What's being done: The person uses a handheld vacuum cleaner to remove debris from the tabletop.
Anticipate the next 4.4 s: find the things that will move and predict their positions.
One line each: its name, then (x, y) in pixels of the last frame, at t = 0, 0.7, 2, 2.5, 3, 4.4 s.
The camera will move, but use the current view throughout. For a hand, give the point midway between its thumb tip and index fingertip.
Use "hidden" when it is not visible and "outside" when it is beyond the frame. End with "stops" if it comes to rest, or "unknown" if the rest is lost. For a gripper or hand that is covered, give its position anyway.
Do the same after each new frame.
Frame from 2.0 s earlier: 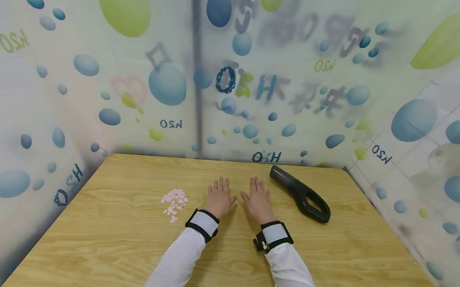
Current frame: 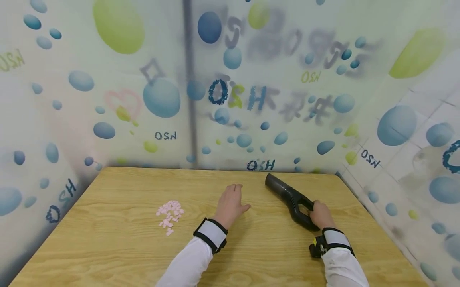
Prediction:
black handheld vacuum cleaner: (293, 199) (284, 199) (263, 209) (256, 212) (241, 212) (211, 204)
left hand: (251, 196) (259, 192) (255, 207) (249, 210) (234, 210) (208, 205)
right hand: (318, 209) (311, 203) (282, 214) (274, 211) (260, 210) (228, 198)

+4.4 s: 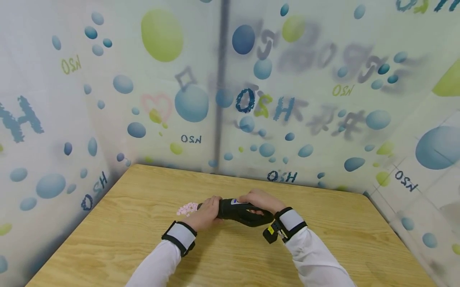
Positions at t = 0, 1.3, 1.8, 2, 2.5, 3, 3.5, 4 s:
black handheld vacuum cleaner: (231, 210) (223, 203) (230, 207) (231, 210) (227, 214) (222, 209) (215, 204) (214, 207)
left hand: (228, 210) (220, 203) (227, 209) (228, 211) (224, 215) (220, 209) (214, 204) (213, 208)
right hand: (249, 205) (239, 198) (246, 202) (248, 204) (244, 208) (238, 204) (232, 199) (231, 202)

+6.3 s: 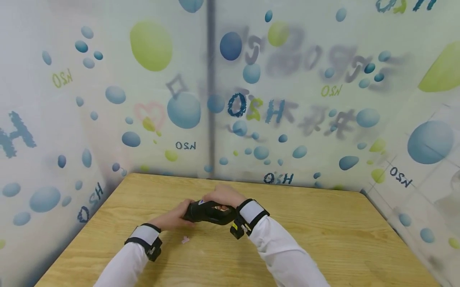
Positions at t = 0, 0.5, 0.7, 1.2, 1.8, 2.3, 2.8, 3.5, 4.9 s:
black handheld vacuum cleaner: (201, 211) (210, 219) (215, 222) (215, 230) (209, 219) (216, 215) (216, 216) (220, 214) (347, 222)
left hand: (202, 215) (210, 224) (214, 226) (213, 234) (206, 221) (212, 216) (212, 217) (216, 213) (218, 207)
right hand: (214, 202) (225, 211) (231, 212) (232, 221) (226, 213) (233, 211) (233, 212) (238, 209) (365, 232)

